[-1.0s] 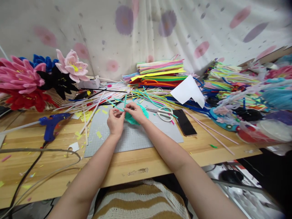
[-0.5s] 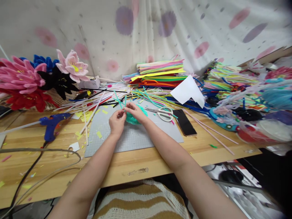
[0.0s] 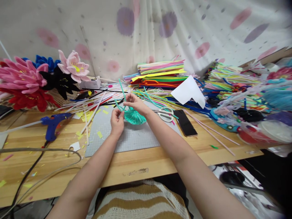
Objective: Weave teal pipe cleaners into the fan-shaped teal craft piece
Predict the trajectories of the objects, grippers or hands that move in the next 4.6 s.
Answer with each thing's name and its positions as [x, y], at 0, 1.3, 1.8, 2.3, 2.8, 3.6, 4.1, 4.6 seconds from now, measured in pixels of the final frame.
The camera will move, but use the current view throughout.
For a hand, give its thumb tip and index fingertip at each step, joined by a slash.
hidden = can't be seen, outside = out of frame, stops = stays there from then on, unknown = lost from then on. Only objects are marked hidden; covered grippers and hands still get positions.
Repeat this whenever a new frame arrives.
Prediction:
teal fan-shaped pipe cleaner craft: [135, 117] [137, 122] [139, 123] [139, 124] [137, 121] stops
left hand: [124, 111]/[122, 113] [126, 113]/[122, 112] [129, 115]/[126, 113] [130, 112]/[129, 114] [126, 111]/[123, 111] stops
right hand: [124, 104]/[125, 99] [136, 112]/[137, 112] [137, 114]/[136, 114] [135, 116]/[135, 118] [131, 112]/[130, 113] [131, 110]/[132, 115] [131, 111]/[132, 114] [132, 112]/[133, 114]

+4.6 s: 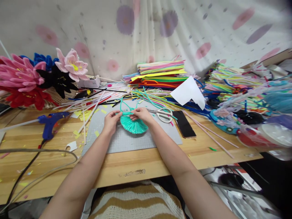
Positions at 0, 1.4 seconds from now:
right hand: [131, 112]/[131, 113] [125, 114]/[124, 114]

